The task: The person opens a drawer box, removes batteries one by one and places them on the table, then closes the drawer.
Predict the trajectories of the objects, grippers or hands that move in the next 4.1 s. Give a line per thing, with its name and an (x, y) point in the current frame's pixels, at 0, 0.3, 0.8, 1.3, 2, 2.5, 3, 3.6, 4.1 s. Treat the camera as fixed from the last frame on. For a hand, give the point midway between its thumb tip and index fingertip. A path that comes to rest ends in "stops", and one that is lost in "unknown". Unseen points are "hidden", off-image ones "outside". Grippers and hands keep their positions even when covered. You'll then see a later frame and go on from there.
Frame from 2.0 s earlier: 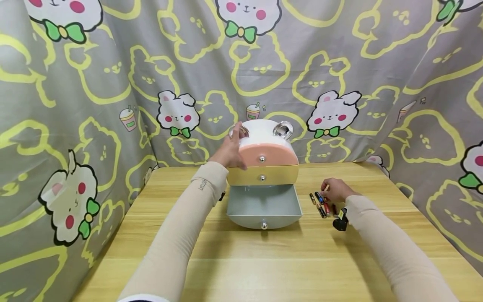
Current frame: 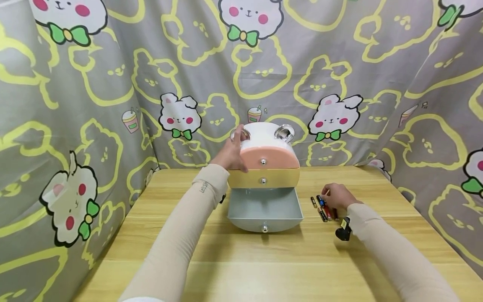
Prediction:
right hand: (324, 198) (321, 202) (310, 215) (304, 232) (282, 246) (265, 240) (259, 234) (261, 227) (260, 221)

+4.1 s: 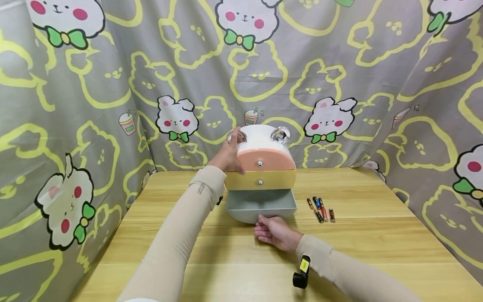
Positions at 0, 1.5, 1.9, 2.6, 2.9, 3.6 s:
gray-green drawer with silver knob: (261, 209) (260, 202) (260, 199) (260, 196) stops
right hand: (257, 223) (256, 209) (255, 207) (255, 203) stops

